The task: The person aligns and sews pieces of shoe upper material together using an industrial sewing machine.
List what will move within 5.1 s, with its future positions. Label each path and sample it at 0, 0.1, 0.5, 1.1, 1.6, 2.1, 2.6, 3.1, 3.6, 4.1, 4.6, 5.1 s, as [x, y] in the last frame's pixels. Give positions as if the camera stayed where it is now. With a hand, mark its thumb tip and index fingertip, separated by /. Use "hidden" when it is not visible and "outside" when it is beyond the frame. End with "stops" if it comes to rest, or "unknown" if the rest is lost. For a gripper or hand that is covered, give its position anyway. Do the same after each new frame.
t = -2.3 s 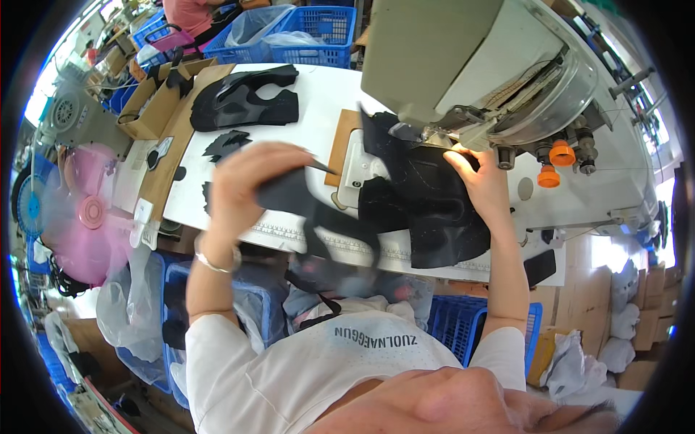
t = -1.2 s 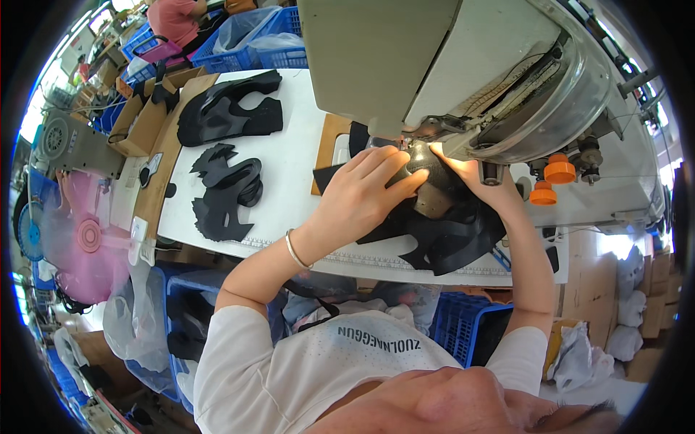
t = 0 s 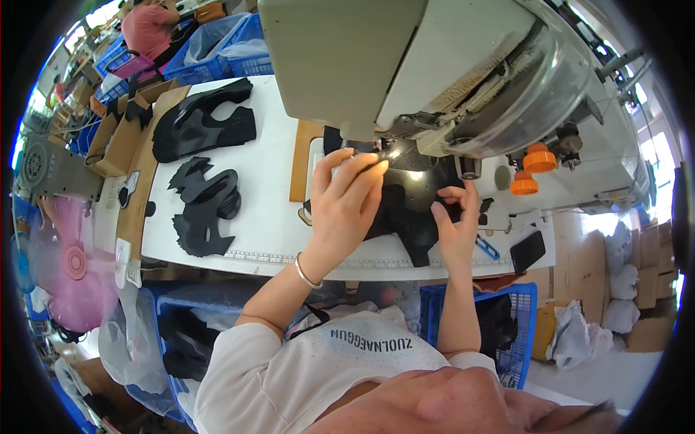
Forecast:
black mesh shoe upper: [410, 163] [411, 162] [412, 163] [409, 156] [415, 160] [410, 156] [411, 159] [411, 159] [409, 158] [409, 154] [397, 159] [413, 159]
black cut-out overlay piece: [410, 215] [414, 215] [419, 216] [401, 209] [410, 212] [391, 205] [389, 206] [387, 205] [390, 202] [396, 198] [381, 193] [427, 200]
left hand: [376, 182]/[384, 166] [374, 176]/[372, 159] [373, 174]/[363, 154] [375, 171]/[366, 152] [371, 169]/[362, 153] [376, 172]/[364, 153] [372, 170]/[364, 155] [372, 169]/[365, 150] [371, 171]/[365, 154] [367, 167]/[363, 152] [428, 192]/[411, 169] [391, 194]/[399, 177]
right hand: [431, 206]/[457, 174] [440, 199]/[463, 178] [434, 243]/[461, 213] [444, 191]/[434, 180] [479, 208]/[465, 212] [426, 196]/[429, 193] [420, 198]/[425, 204] [417, 198]/[426, 204] [417, 196]/[439, 192] [424, 188]/[429, 172] [433, 177]/[434, 163] [441, 146]/[441, 137]

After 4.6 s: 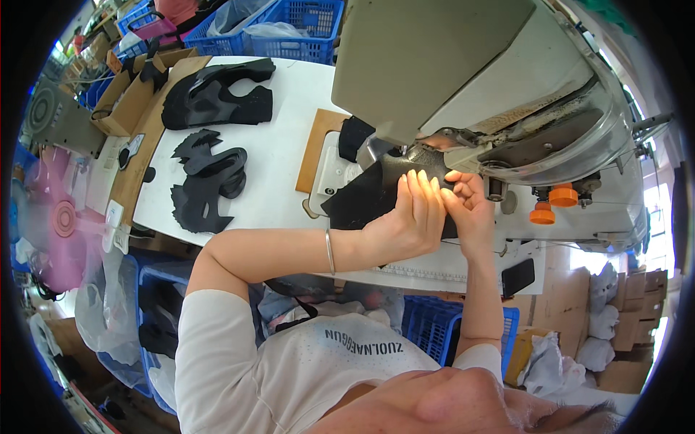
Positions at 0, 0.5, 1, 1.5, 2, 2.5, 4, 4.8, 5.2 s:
black mesh shoe upper: [413, 166] [426, 169] [421, 164] [417, 176] [420, 180] [420, 179] [419, 169] [422, 167] [420, 164]
black cut-out overlay piece: [391, 197] [433, 211] [401, 225] [393, 233] [395, 235] [396, 234] [396, 215] [402, 209] [403, 195]
left hand: [438, 204]/[425, 179] [401, 200]/[413, 184] [373, 181]/[386, 176] [380, 198]/[393, 189] [388, 215]/[401, 209] [386, 214]/[403, 209] [371, 180]/[379, 173] [386, 205]/[397, 173] [396, 231]/[391, 175]
right hand: [444, 190]/[447, 176] [453, 161]/[454, 151] [430, 179]/[432, 173] [422, 221]/[420, 219] [422, 221]/[423, 223] [423, 218]/[425, 220] [429, 205]/[431, 211] [419, 200]/[421, 190] [409, 198]/[412, 195]

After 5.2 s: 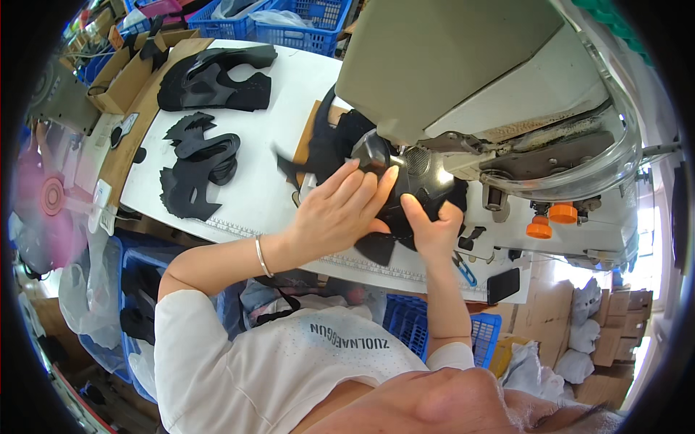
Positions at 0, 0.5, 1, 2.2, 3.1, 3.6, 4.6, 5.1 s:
black mesh shoe upper: [417, 165] [412, 164] [408, 163] [403, 175] [406, 175] [416, 174] [408, 181] [409, 180]
black cut-out overlay piece: [396, 195] [374, 174] [368, 155] [358, 140] [341, 132] [344, 134] [344, 128] [341, 123]
left hand: [386, 231]/[387, 174] [357, 209]/[367, 193] [356, 188]/[369, 176] [372, 173]/[379, 164] [372, 183]/[385, 162] [365, 190]/[387, 168] [369, 177]/[381, 157] [354, 182]/[376, 167]
right hand: [403, 199]/[405, 196] [389, 187]/[386, 191] [395, 171]/[389, 183] [421, 165]/[415, 180] [447, 183]/[442, 172] [384, 186]/[374, 180] [369, 189]/[366, 184] [372, 184]/[370, 177]

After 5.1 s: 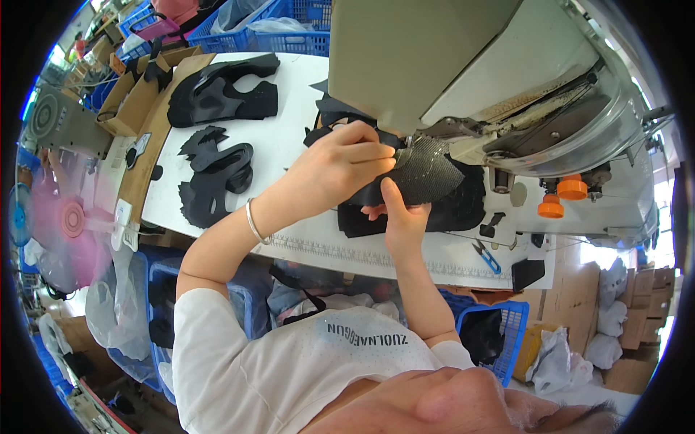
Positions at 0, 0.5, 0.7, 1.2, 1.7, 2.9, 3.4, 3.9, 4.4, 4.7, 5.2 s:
black mesh shoe upper: [421, 170] [424, 169] [423, 166] [419, 163] [409, 171] [407, 174] [413, 175] [410, 173] [408, 168] [414, 167] [420, 165]
black cut-out overlay piece: [347, 122] [350, 119] [345, 114] [338, 135] [377, 188] [398, 205] [406, 211] [408, 206] [407, 202] [410, 200] [401, 196]
left hand: [366, 178]/[386, 161] [370, 175]/[383, 158] [375, 172]/[384, 158] [391, 168]/[399, 154] [362, 168]/[385, 156] [371, 201]/[392, 176] [374, 205]/[392, 189] [382, 202]/[391, 199] [385, 197]/[393, 195] [389, 186]/[396, 182] [382, 170]/[393, 163]
right hand: [385, 179]/[382, 172] [387, 177]/[380, 175] [391, 172]/[381, 177] [405, 175]/[406, 204] [419, 164]/[424, 192] [446, 203]/[450, 210] [440, 206]/[448, 216] [435, 199]/[445, 210] [439, 195]/[434, 201] [448, 183]/[448, 200] [445, 177]/[447, 196]

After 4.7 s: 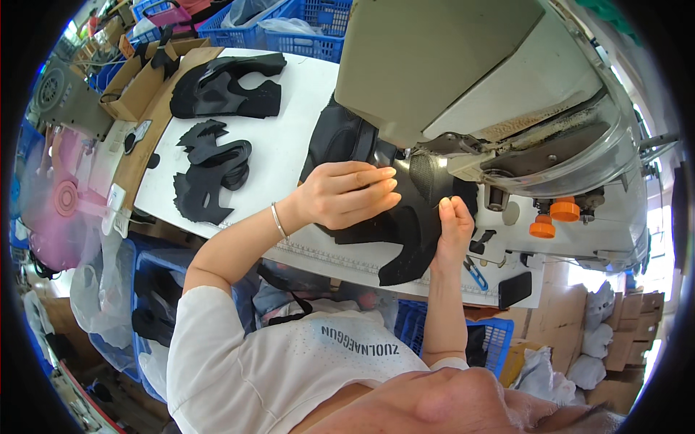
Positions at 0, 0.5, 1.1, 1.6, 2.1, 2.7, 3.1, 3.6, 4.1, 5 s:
black mesh shoe upper: [410, 179] [416, 178] [412, 176] [413, 172] [411, 164] [375, 153] [375, 146] [413, 163] [395, 150] [331, 165]
black cut-out overlay piece: [404, 212] [395, 207] [383, 191] [383, 178] [373, 154] [358, 148] [358, 139] hidden hidden [322, 210]
left hand: [384, 196]/[391, 192] [378, 179]/[391, 173] [357, 177]/[377, 160] [385, 217]/[397, 203] [391, 185]/[403, 178] [401, 187]/[414, 175] [393, 184]/[403, 173] [388, 161]/[392, 153] [391, 123]/[394, 114] [292, 177]/[299, 165]
right hand: [443, 198]/[441, 214] [440, 192]/[441, 210] [412, 197]/[418, 220] [418, 184]/[420, 208] [444, 170]/[447, 168] [448, 173]/[439, 156] [443, 189]/[430, 167] [438, 187]/[427, 164] [439, 176]/[432, 155] [361, 204]/[354, 191]

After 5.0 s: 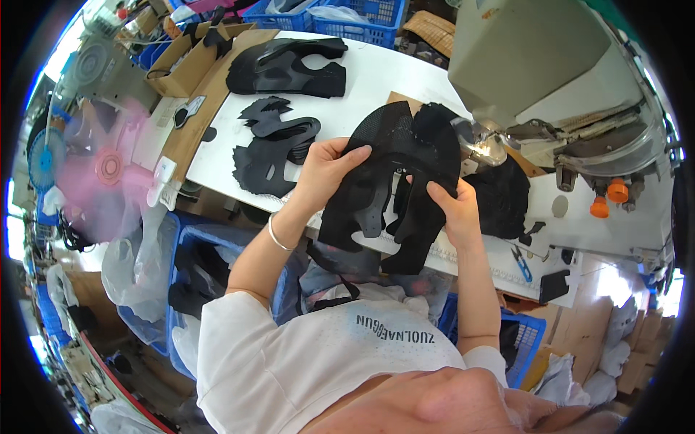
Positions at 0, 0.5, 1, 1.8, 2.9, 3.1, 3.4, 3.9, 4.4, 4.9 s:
black mesh shoe upper: [400, 146] [405, 149] [252, 35] [281, 62] stops
black cut-out overlay piece: [389, 190] [394, 191] [268, 28] [290, 63] stops
black mesh shoe upper: [494, 201] [494, 201] [494, 201] [469, 199] [484, 176] [482, 177] [487, 175] [488, 175] [491, 174] [496, 172]
black cut-out overlay piece: [274, 145] [274, 145] [274, 145] [272, 145] [467, 221] [466, 221] [468, 219] [474, 216] [478, 216] [468, 211]
left hand: [368, 154]/[372, 143] [368, 153]/[378, 153] [240, 66]/[233, 70] [245, 120]/[258, 108] [451, 183]/[467, 174] [450, 183]/[467, 174] [456, 181]/[476, 171] [469, 186]/[477, 160] [467, 183]/[475, 160] [462, 173]/[475, 158]
right hand: [430, 186]/[422, 173] [435, 184]/[426, 181] [482, 198]/[473, 191] [515, 173]/[526, 165] [500, 172]/[507, 168] [499, 175]/[507, 170] [497, 170]/[499, 160] [500, 160]/[502, 148] [516, 150]/[520, 141] [526, 203]/[528, 194]

